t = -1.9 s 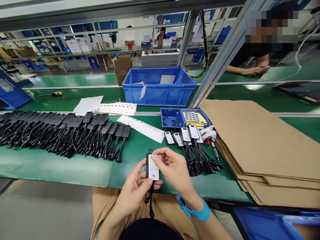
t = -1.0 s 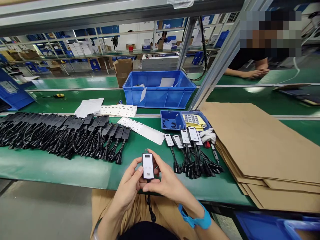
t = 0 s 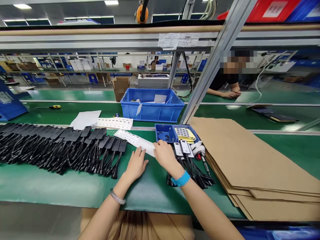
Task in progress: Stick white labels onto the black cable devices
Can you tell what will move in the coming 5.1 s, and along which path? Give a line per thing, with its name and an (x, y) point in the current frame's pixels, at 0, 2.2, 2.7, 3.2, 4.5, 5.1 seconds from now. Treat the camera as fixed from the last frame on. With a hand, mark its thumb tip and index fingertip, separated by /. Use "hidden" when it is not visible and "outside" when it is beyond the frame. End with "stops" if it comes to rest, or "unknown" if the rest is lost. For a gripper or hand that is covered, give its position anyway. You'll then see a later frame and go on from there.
black cable device: (122, 147) (138, 180) (136, 184) (134, 189) (145, 188) (145, 188)
white label: hidden (150, 171) (149, 174) (148, 176) (147, 187) (147, 188)
left hand: (146, 161)/(146, 150) (147, 188)/(143, 178) unknown
right hand: (157, 149)/(154, 146) (156, 165)/(155, 165) unknown

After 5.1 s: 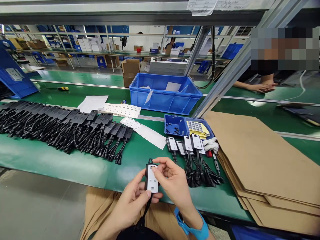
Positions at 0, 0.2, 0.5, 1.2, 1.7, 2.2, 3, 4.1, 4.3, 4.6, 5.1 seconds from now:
black cable device: (151, 180) (151, 181) (149, 179) (149, 174) (177, 142) hidden hidden hidden hidden hidden hidden
black cable device: (129, 134) (129, 134) (129, 134) (129, 134) (129, 134) (129, 134) (129, 134) (129, 134) (129, 134) (123, 134) (139, 141)
white label: (153, 179) (151, 179) (149, 177) (149, 172) hidden hidden hidden hidden hidden hidden hidden
white label: hidden hidden hidden hidden hidden hidden (134, 124) (136, 131) (132, 131) (139, 121) (156, 151)
left hand: (152, 189)/(150, 167) (151, 186)/(149, 170) (148, 175)/(149, 171) (151, 170)/(148, 163) (159, 158)/(157, 143) (159, 158)/(153, 143) (153, 154)/(151, 142) (149, 151)/(149, 136) (151, 151)/(149, 139) (132, 139)/(133, 131) (135, 147)/(135, 135)
right hand: (154, 168)/(152, 164) (153, 167)/(152, 159) (147, 177)/(146, 159) (152, 172)/(149, 156) (169, 143)/(167, 136) (136, 128)/(143, 123) (139, 121)/(139, 123) (136, 128)/(137, 129) (132, 125)/(135, 126) (146, 122)/(146, 122) (166, 147)/(164, 150)

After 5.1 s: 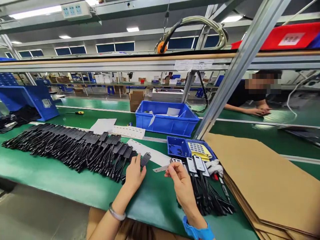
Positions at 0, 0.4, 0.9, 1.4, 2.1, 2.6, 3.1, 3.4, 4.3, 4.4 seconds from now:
black cable device: (145, 161) (151, 181) (160, 193) (160, 195) (160, 196) (159, 197) (155, 195) (156, 195) hidden hidden
white label: (161, 169) (168, 178) (163, 189) (162, 191) (163, 191) (161, 194) (157, 191) (158, 191) hidden hidden
left hand: (142, 166)/(141, 155) (157, 180)/(155, 178) (163, 199)/(158, 184) (163, 197)/(160, 185) (165, 198)/(161, 186) (157, 190)/(160, 189) (155, 185)/(157, 181) (159, 187)/(157, 180) (160, 170)/(159, 161) (160, 170)/(158, 162)
right hand: (169, 165)/(168, 169) (178, 172)/(176, 176) (164, 177)/(165, 182) (163, 179)/(163, 183) (163, 180)/(163, 182) (160, 183)/(161, 175) (155, 210)/(157, 177) (162, 190)/(158, 176) (145, 148)/(146, 145) (142, 146)/(144, 144)

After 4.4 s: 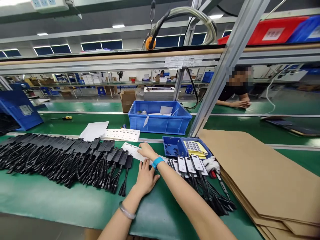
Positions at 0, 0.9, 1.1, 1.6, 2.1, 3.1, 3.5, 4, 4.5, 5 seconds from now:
black cable device: (129, 162) (129, 162) (130, 169) (148, 191) (161, 202) (161, 204) (162, 204) (159, 206) (158, 205) (177, 172)
white label: hidden (143, 144) (155, 159) (164, 188) (162, 200) (163, 202) (163, 202) (159, 204) (159, 203) (178, 170)
left hand: (158, 175)/(156, 166) (143, 168)/(139, 158) (134, 175)/(135, 165) (155, 196)/(151, 186) (163, 215)/(157, 193) (165, 211)/(160, 194) (165, 211)/(161, 197) (156, 199)/(160, 201) (160, 200)/(158, 192) (168, 179)/(169, 173)
right hand: (137, 150)/(139, 148) (151, 143)/(149, 144) (163, 157)/(162, 159) (169, 181)/(169, 183) (162, 189)/(162, 191) (161, 190)/(162, 191) (163, 190)/(163, 187) (157, 203)/(158, 186) (162, 202)/(157, 185) (177, 179)/(177, 164)

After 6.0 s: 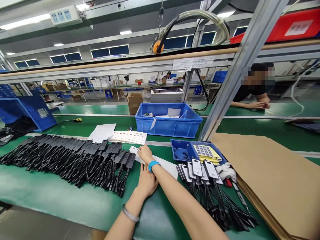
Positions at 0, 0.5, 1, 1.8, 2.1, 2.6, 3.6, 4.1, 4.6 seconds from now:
black cable device: (130, 161) (130, 161) (131, 164) (162, 202) (163, 204) (164, 205) (155, 199) (162, 192) (206, 166)
white label: hidden (146, 142) (156, 166) (163, 200) (164, 203) (165, 203) (155, 197) (162, 191) (206, 164)
left hand: (159, 177)/(158, 166) (150, 171)/(149, 161) (133, 168)/(127, 161) (167, 215)/(159, 191) (166, 215)/(161, 193) (167, 215)/(161, 193) (154, 194)/(157, 189) (162, 189)/(160, 182) (164, 176)/(162, 166)
right hand: (136, 149)/(138, 149) (149, 141)/(148, 143) (165, 162)/(164, 165) (165, 188)/(165, 189) (165, 190)/(165, 190) (166, 190)/(165, 191) (154, 227)/(153, 184) (165, 198)/(163, 176) (206, 170)/(209, 163)

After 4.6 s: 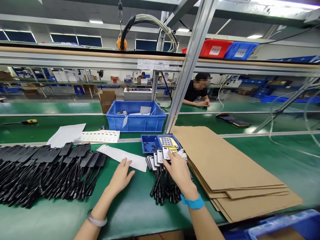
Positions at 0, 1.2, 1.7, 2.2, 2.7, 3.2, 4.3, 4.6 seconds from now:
black cable device: (101, 161) (101, 161) (105, 161) (113, 171) (130, 198) (134, 204) (137, 208) (136, 207)
white label: (102, 149) (104, 139) (134, 160) (146, 175) (135, 193) (135, 202) (137, 205) (137, 205)
white label backing strip: (123, 157) (115, 159) (122, 161) stops
left hand: (132, 171)/(132, 162) (125, 170)/(124, 160) (105, 164)/(110, 158) (125, 176)/(114, 166) (132, 209)/(127, 187) (136, 216)/(130, 190) (139, 214)/(135, 192) (138, 215)/(136, 194)
right hand: (165, 159)/(167, 152) (107, 137)/(105, 139) (140, 157)/(135, 157) (155, 174)/(153, 173) (141, 182)/(142, 186) (132, 189)/(135, 192) (135, 192)/(137, 188) (136, 192)/(137, 187)

